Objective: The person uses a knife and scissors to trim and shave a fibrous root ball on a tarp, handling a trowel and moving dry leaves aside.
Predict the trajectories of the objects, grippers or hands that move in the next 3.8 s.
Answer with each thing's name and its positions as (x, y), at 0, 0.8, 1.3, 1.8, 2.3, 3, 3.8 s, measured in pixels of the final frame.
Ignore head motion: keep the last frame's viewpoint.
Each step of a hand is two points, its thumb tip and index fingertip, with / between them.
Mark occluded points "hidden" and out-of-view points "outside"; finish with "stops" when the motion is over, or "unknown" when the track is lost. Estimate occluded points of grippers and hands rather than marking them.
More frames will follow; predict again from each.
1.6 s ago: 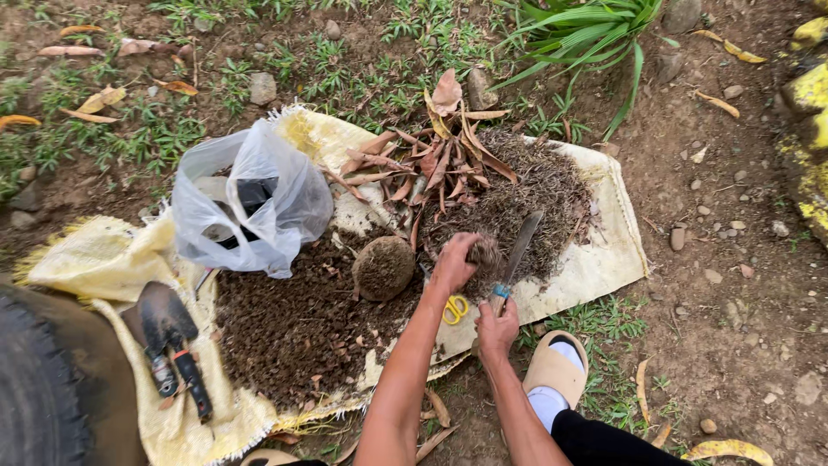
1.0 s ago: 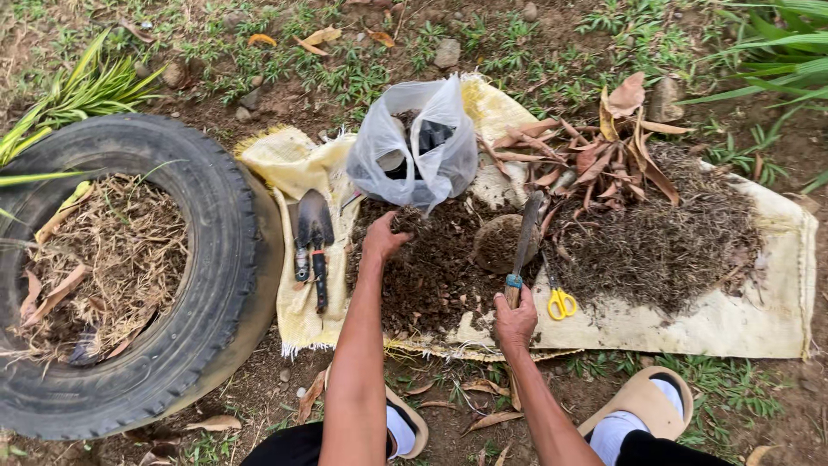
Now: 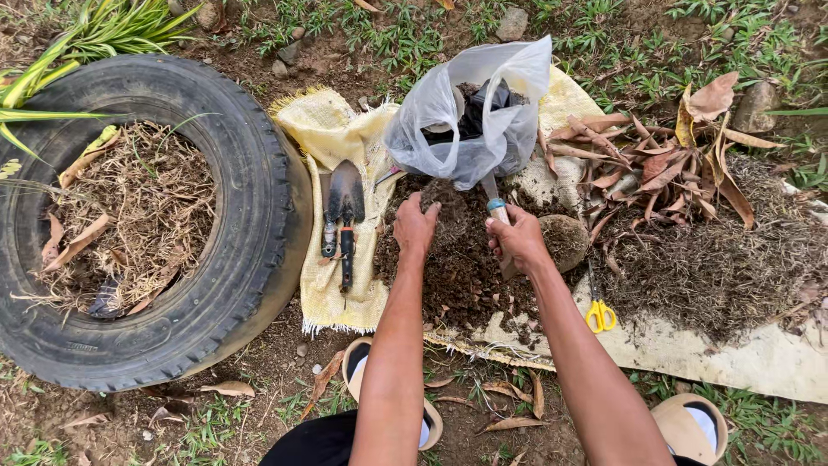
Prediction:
long knife with wooden handle and blue band: (497, 210) (502, 235) (499, 262) (495, 278) (527, 278) (681, 322) (660, 344)
clump of dry grass fibres: (437, 207) (424, 219) (424, 219) hidden hidden hidden hidden
clump of dry grass fibres: hidden hidden hidden hidden hidden (641, 260) (665, 246)
left hand: (439, 210)/(432, 199) (400, 236)/(396, 227) (405, 241)/(404, 243) (412, 238)/(404, 205) (470, 238)/(467, 214) (623, 288)/(621, 268) (674, 272)/(680, 251)
right hand: (489, 224)/(497, 208) (499, 256)/(506, 236) (503, 291)/(507, 266) (504, 310)/(507, 283) (530, 312)/(536, 286) (653, 351)/(683, 333) (631, 368)/(660, 360)

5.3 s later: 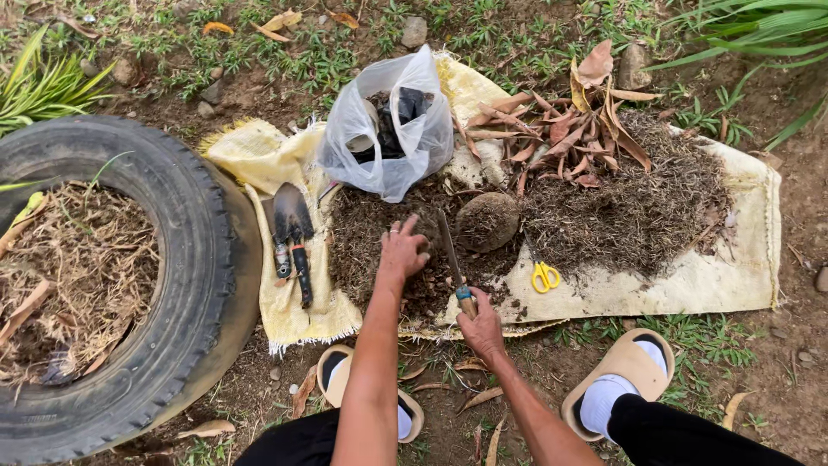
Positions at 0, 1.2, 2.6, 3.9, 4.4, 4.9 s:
long knife with wooden handle and blue band: (458, 281) (465, 286) (448, 276) (442, 277) (435, 280) (447, 276)
clump of dry grass fibres: (400, 224) (387, 238) hidden hidden hidden hidden
left hand: (425, 260)/(426, 242) (415, 259)/(412, 238) (408, 239)/(406, 231) (379, 219)/(376, 214) (377, 224)/(374, 213) (373, 225)/(368, 220)
right hand: (464, 316)/(469, 292) (472, 317)/(471, 290) (453, 309)/(453, 285) (447, 310)/(450, 284) (440, 310)/(441, 286) (445, 307)/(449, 283)

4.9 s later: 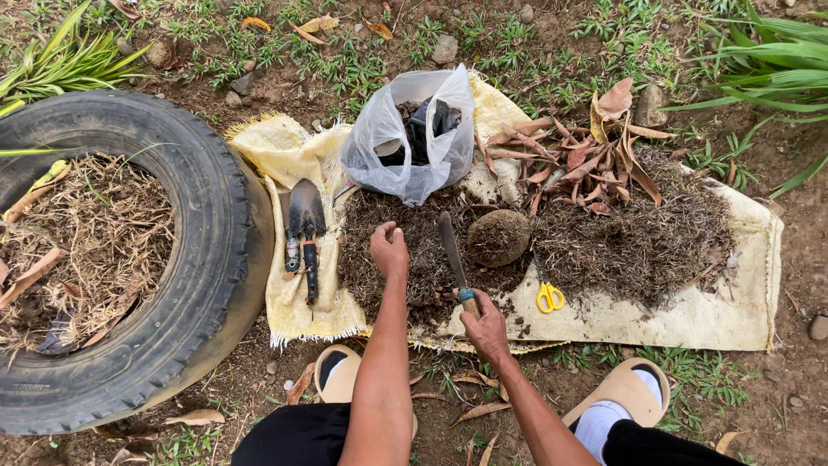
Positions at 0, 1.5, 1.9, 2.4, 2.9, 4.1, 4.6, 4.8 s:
long knife with wooden handle and blue band: (463, 285) (492, 292) (481, 281) (506, 309) stops
yellow-handled scissors: (546, 290) (546, 290) (546, 290) (546, 290) (569, 281) hidden (587, 283) (578, 273)
small bunch of dry brown leaves: hidden hidden hidden hidden hidden (612, 215) (575, 229) (559, 237)
left hand: (396, 229)/(391, 224) (447, 255)/(452, 249) (463, 278)/(467, 266) (467, 247)/(461, 235) (546, 246)/(544, 236) (603, 219)/(611, 222) (553, 224)/(558, 221) (536, 242)/(543, 238)
right hand: (464, 314)/(468, 291) (494, 302)/(506, 290) (481, 291)/(476, 285) (731, 241)/(705, 232) (554, 290)/(570, 276) (547, 291)/(552, 283) (578, 266)/(570, 267) (576, 247)/(560, 256)

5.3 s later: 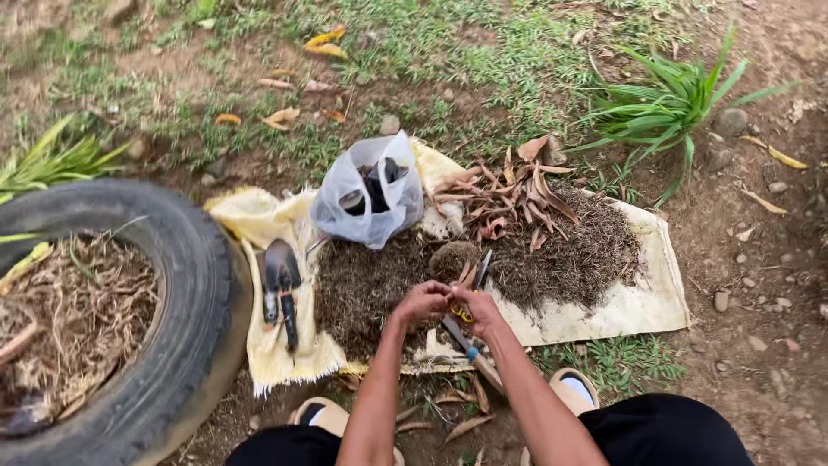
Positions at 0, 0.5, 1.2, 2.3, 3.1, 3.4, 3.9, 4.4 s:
yellow-handled scissors: (474, 290) (468, 289) (447, 283) (443, 306) (443, 297) (454, 302) (459, 306) (447, 303)
small bunch of dry brown leaves: (462, 278) (455, 281) (420, 284) (416, 295) (417, 293) (420, 299) (424, 303) (420, 299)
left hand: (449, 298)/(450, 293) (451, 312)/(455, 301) (427, 288)/(424, 285) (405, 268)/(409, 269) (403, 279)/(374, 274) (388, 306)/(388, 296) (400, 361)/(396, 360) (412, 295)/(415, 291)
right hand: (454, 291)/(452, 296) (452, 300)/(455, 297) (434, 289)/(433, 279) (426, 305)/(426, 295) (422, 297)/(425, 290) (434, 299)/(439, 291) (439, 306)/(444, 298) (429, 304)/(432, 295)

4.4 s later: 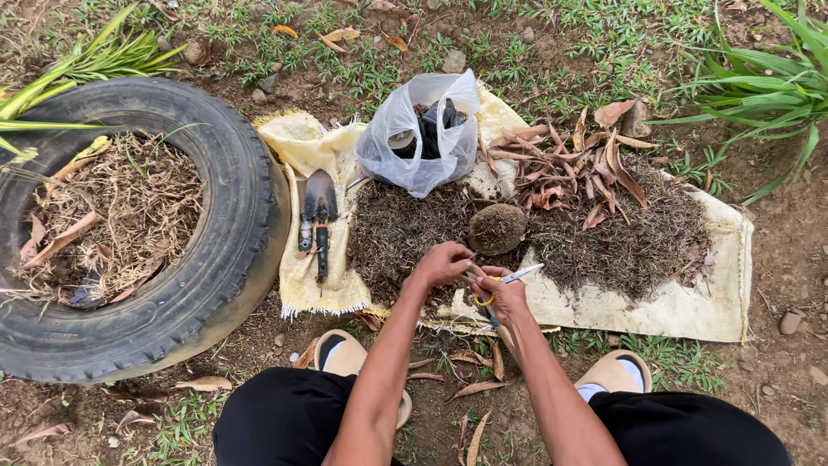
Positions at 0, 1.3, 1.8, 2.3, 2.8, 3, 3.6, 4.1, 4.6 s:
yellow-handled scissors: (501, 281) (519, 242) (505, 227) (485, 210) (495, 219) (482, 228) (437, 220) (444, 213) (428, 244)
small bunch of dry brown leaves: (472, 271) (490, 242) (477, 234) (459, 222) (454, 207) (439, 217) (377, 213) (376, 208) (371, 219)
left hand: (466, 266)/(469, 262) (492, 249)/(490, 264) (480, 241)/(475, 255) (456, 229)/(457, 217) (441, 228)/(451, 222) (457, 227)/(454, 220) (396, 203)/(400, 215) (395, 198)/(399, 204) (387, 210)/(390, 214)
right hand: (480, 277)/(485, 269) (497, 243)/(501, 227) (486, 224)/(483, 214) (463, 210)/(467, 208) (477, 209)/(479, 209) (465, 217)/(471, 216) (430, 241)/(433, 213) (443, 226)/(442, 203) (423, 258)/(426, 244)

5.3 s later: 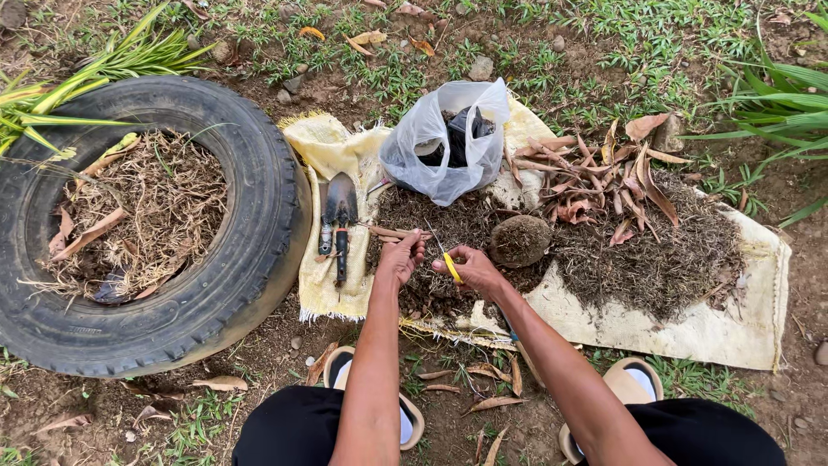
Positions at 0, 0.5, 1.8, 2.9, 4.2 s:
yellow-handled scissors: (448, 260) (446, 267) (434, 280) (434, 274) (452, 260)
small bunch of dry brown leaves: (393, 234) (393, 243) (390, 246) (394, 243) (422, 250)
left hand: (417, 230)/(420, 235) (411, 236)/(416, 240) (410, 241)/(414, 248) (416, 239)/(418, 244) (442, 257)/(445, 260)
right hand: (436, 264)/(445, 260) (434, 273)/(444, 273) (417, 286)/(436, 280) (419, 282)/(438, 285) (446, 265)/(451, 252)

